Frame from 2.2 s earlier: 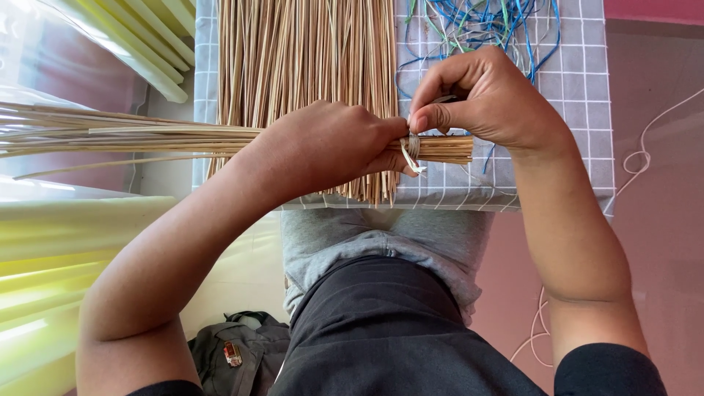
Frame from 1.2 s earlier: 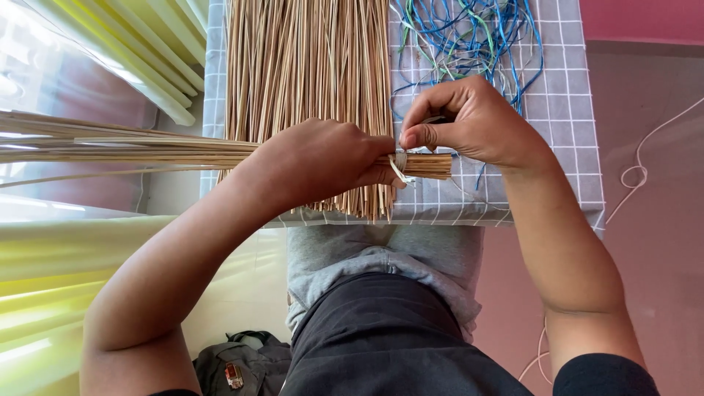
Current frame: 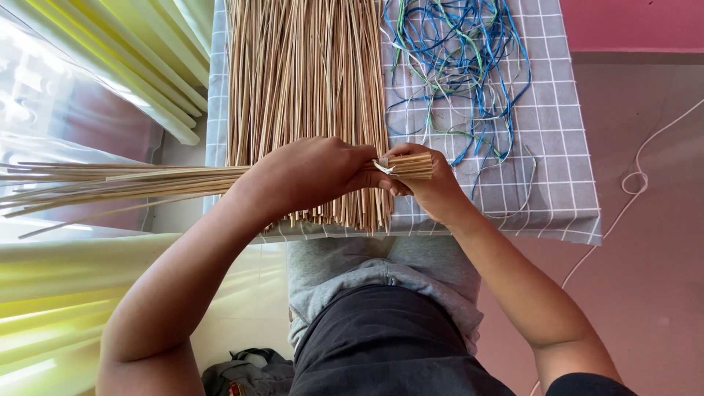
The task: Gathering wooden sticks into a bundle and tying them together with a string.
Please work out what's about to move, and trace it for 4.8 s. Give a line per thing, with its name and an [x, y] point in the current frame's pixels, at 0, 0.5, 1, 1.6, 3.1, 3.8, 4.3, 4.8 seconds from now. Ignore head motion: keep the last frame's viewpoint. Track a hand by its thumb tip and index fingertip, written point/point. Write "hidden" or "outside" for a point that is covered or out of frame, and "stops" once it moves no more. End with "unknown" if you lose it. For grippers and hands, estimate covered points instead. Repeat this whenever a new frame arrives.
bundle of thin wooden sticks: [211, 180] [205, 187] [216, 171] [210, 173] [218, 187] [225, 185] [240, 185] [216, 190]
white tying string: [385, 166] [382, 186] [382, 153] [375, 141] [397, 203] [400, 203] [405, 186] [390, 197]
left hand: [386, 182]/[356, 180] [379, 196]/[365, 184] [376, 167]/[357, 157] [373, 156]/[343, 148] [394, 222]/[371, 202] [395, 220]/[373, 199] [401, 206]/[379, 192] [385, 210]/[362, 201]
right hand: [389, 168]/[387, 161] [400, 164]/[392, 160] [392, 173]/[390, 177] [396, 170]/[389, 168] [404, 191]/[403, 185] [404, 192]/[402, 183] [401, 163]/[398, 161] [400, 179]/[398, 172]

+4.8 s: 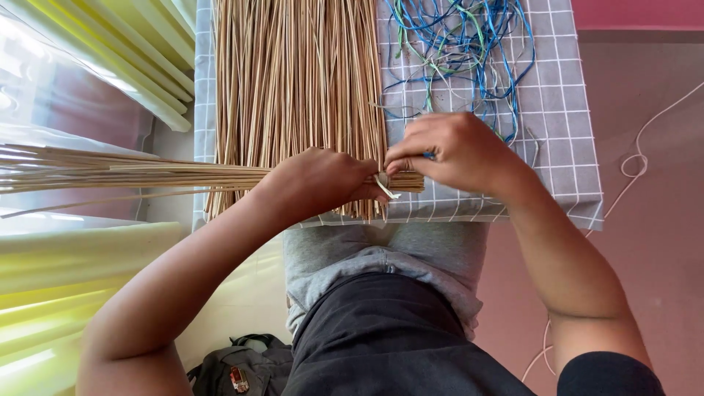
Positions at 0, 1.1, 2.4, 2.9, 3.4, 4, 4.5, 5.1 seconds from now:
bundle of thin wooden sticks: [204, 176] [217, 170] [213, 170] [218, 169] [228, 161] [210, 150] [210, 155] [212, 156]
white tying string: [383, 181] [393, 176] [394, 179] [396, 175] [400, 164] [372, 120] [374, 130] [378, 138]
left hand: [378, 194]/[355, 186] [388, 193]/[361, 179] [391, 197]/[369, 180] [393, 192]/[364, 179] [394, 185]/[366, 168] [368, 136]/[337, 123] [371, 145]/[344, 132] [373, 152]/[345, 135]
right hand: [393, 162]/[390, 156] [395, 159]/[391, 153] [393, 158]/[393, 153] [397, 152]/[392, 149] [395, 141]/[391, 142] [368, 162]/[371, 164] [371, 172]/[377, 168] [385, 171]/[394, 173]

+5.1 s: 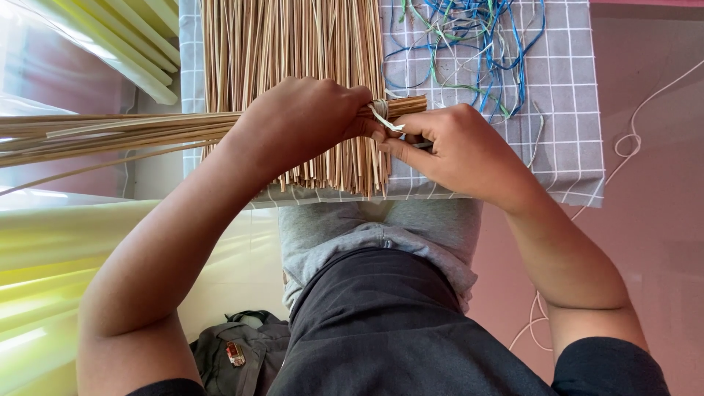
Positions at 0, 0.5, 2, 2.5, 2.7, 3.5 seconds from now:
bundle of thin wooden sticks: [200, 128] [199, 131] [177, 124] [209, 149] [208, 143] [196, 140]
white tying string: [380, 111] [375, 117] [368, 102] [395, 167] [390, 138] [374, 110]
left hand: [373, 127]/[344, 109] [368, 134]/[337, 115] [363, 117]/[338, 111] [374, 174]/[375, 154] [378, 155]/[365, 135] [361, 127]/[345, 115]
right hand: [386, 147]/[395, 149] [382, 151]/[386, 148] [377, 158]/[373, 149] [396, 137]/[391, 132] [390, 140]/[383, 140] [389, 148]/[375, 148]

